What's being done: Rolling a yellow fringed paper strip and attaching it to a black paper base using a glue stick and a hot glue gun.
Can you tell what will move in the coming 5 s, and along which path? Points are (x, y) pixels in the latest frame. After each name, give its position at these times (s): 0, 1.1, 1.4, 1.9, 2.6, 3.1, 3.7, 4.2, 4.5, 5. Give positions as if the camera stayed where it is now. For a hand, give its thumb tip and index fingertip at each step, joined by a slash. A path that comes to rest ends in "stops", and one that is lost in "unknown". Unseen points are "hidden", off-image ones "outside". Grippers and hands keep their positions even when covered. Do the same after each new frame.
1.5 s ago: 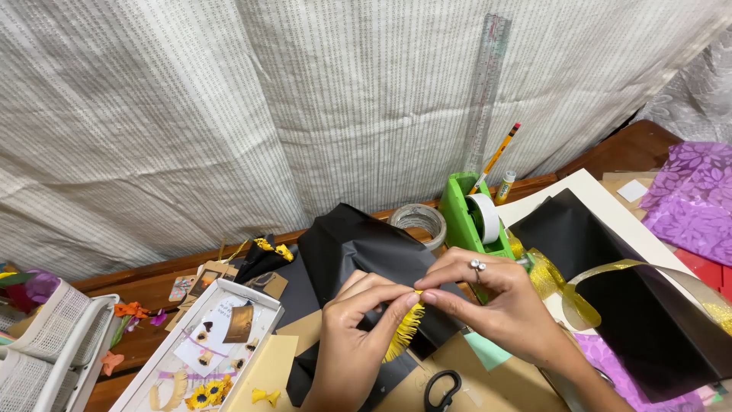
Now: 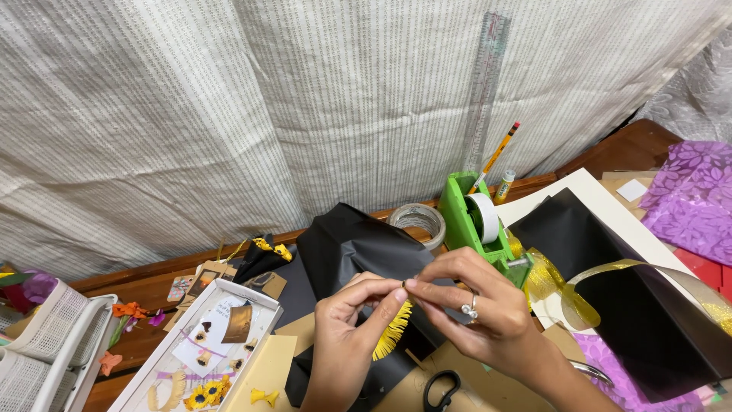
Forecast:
yellow fringed paper strip: (396, 325) (404, 323) (415, 291) (405, 318) (396, 326) (403, 332) (403, 330) stops
left hand: (404, 292)/(411, 291) (408, 295)/(418, 292) (411, 296)/(414, 275) (409, 301)/(413, 291) (405, 302)/(408, 297) (399, 295)/(405, 295) (407, 297)/(413, 296) (410, 303)/(414, 305) (407, 301)/(412, 299) (404, 298)/(412, 296)
right hand: (415, 300)/(409, 285) (422, 303)/(408, 277) (424, 296)/(416, 285) (423, 293)/(420, 285) (426, 305)/(415, 287) (427, 311)/(408, 294) (417, 300)/(410, 289) (423, 294)/(422, 288) (418, 304)/(415, 290) (418, 306)/(416, 295)

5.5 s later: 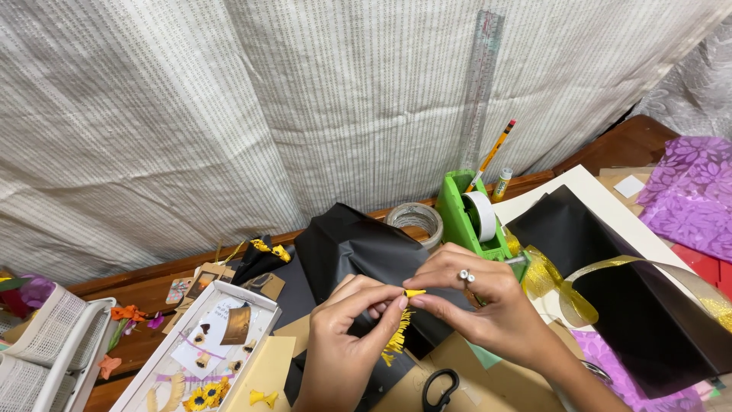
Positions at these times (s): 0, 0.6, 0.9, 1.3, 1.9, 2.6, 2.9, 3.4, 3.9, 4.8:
yellow fringed paper strip: (401, 323) (407, 312) (409, 302) (402, 329) (403, 326) (405, 327) (408, 327) (409, 328) (406, 324) (402, 331)
left hand: (404, 299)/(410, 299) (406, 302)/(410, 308) (406, 302)/(410, 306) (403, 306)/(405, 319) (400, 302)/(409, 299) (403, 303)/(411, 304) (405, 307)/(417, 304) (404, 308)/(412, 311) (405, 307)/(409, 301) (403, 314)/(409, 307)
right hand: (411, 302)/(402, 290) (419, 297)/(412, 289) (419, 300)/(414, 291) (411, 314)/(410, 299) (424, 307)/(409, 291) (416, 309)/(410, 298) (420, 308)/(416, 299) (421, 308)/(420, 299) (416, 319)/(407, 293) (430, 342)/(418, 304)

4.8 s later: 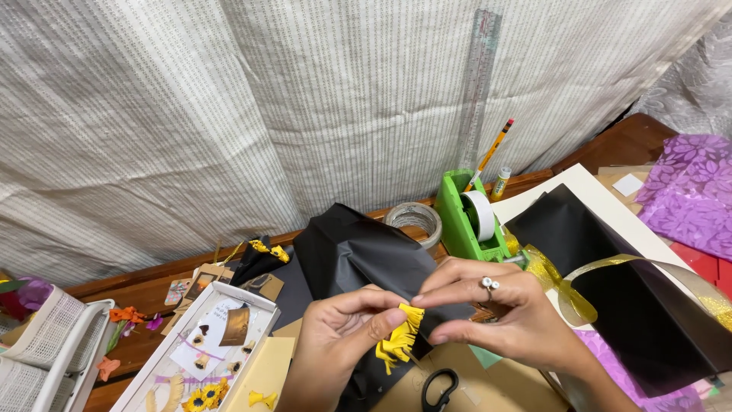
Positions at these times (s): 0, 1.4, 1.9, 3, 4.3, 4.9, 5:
yellow fringed paper strip: (401, 332) (411, 324) (403, 324) (420, 300) (416, 292) (414, 274) (416, 279)
left hand: (402, 315)/(408, 308) (413, 315)/(417, 305) (400, 307)/(409, 299) (407, 312)/(416, 293) (415, 310)/(409, 304) (401, 294)/(402, 292) (409, 303)/(409, 301)
right hand: (429, 343)/(417, 305) (422, 302)/(421, 293) (423, 316)/(408, 302) (432, 288)/(431, 285) (437, 278)/(439, 274) (442, 270)/(439, 265) (441, 269)/(438, 264)

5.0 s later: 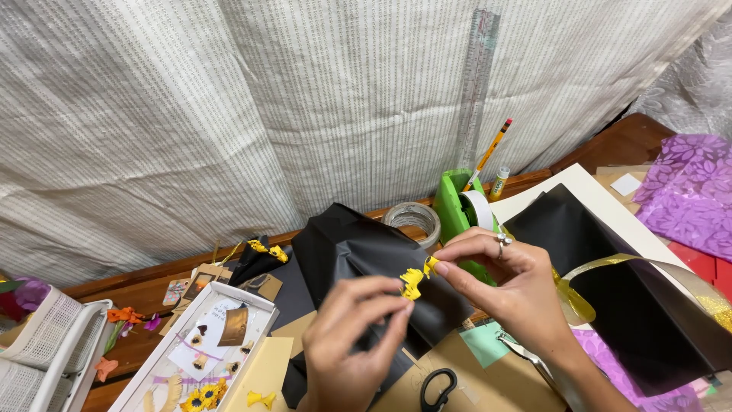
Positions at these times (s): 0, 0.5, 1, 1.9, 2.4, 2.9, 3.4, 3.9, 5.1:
yellow fringed paper strip: (414, 279) (432, 296) (420, 309) (396, 295) (407, 322) (401, 327) (412, 330) (394, 302) (394, 298)
left hand: (408, 303)/(408, 301) (405, 327)/(413, 317) (415, 317)/(421, 299) (398, 302)/(396, 279) (406, 310)/(413, 297) (401, 305)/(406, 310) (399, 311)/(407, 315) (379, 291)/(383, 294) (385, 302)/(387, 289)
right hand: (439, 269)/(437, 264) (440, 275)/(443, 272) (421, 296)/(419, 285) (419, 287)/(423, 276) (415, 303)/(412, 291) (416, 314)/(409, 298) (435, 314)/(407, 303) (423, 322)/(422, 293) (401, 323)/(404, 303)

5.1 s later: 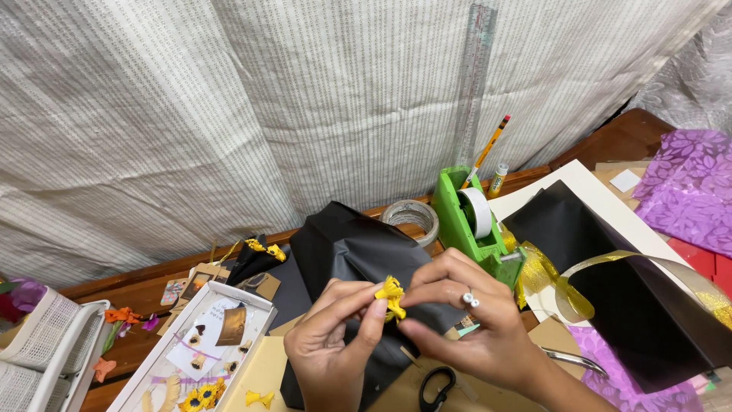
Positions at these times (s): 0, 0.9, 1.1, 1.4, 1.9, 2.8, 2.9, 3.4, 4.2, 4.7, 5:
yellow fringed paper strip: (391, 298) (368, 288) (367, 286) (394, 301) (392, 295) (409, 314) (407, 315) (410, 316) (400, 309) (413, 340) (423, 351)
left hand: (383, 301)/(385, 288) (363, 300)/(359, 276) (362, 295)/(358, 274) (387, 298)/(386, 291) (384, 299)/(383, 282) (404, 304)/(407, 295) (401, 302)/(406, 296) (407, 306)/(406, 303) (400, 307)/(405, 291) (411, 330)/(419, 330) (420, 340)/(429, 339)
right hand: (399, 323)/(402, 303) (402, 297)/(382, 331) (383, 330)/(404, 289) (397, 326)/(397, 303) (398, 309)/(398, 295) (416, 301)/(410, 290) (413, 305)/(410, 292) (415, 304)/(415, 293) (420, 307)/(407, 290) (451, 364)/(415, 303) (434, 355)/(418, 332)

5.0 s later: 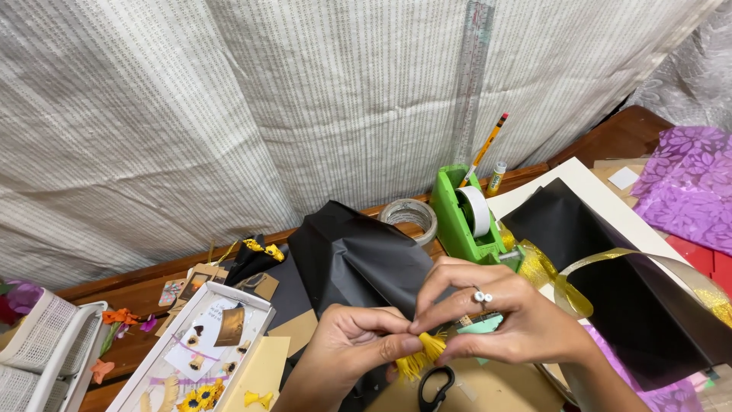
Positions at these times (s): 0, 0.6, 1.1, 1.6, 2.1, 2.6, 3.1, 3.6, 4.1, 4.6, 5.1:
yellow fringed paper strip: (421, 351) (400, 315) (409, 289) (406, 302) (396, 300) (394, 305) (406, 310) (397, 310) (406, 306) (400, 300) (395, 297)
left hand: (418, 341)/(427, 339) (397, 302)/(403, 301) (392, 299)/(403, 288) (402, 319)/(408, 292) (392, 315)/(398, 288) (386, 300)/(396, 290) (399, 305)/(408, 294) (391, 300)/(400, 290) (396, 300)/(403, 288) (399, 305)/(406, 292) (392, 301)/(397, 305)
right hand: (432, 356)/(416, 333) (411, 311)/(404, 289) (420, 295)/(418, 284) (414, 292)/(419, 282) (414, 306)/(402, 289) (407, 314)/(397, 298) (409, 309)/(408, 292) (404, 310)/(407, 288) (409, 312)/(405, 285) (408, 305)/(408, 292) (404, 309)/(401, 296)

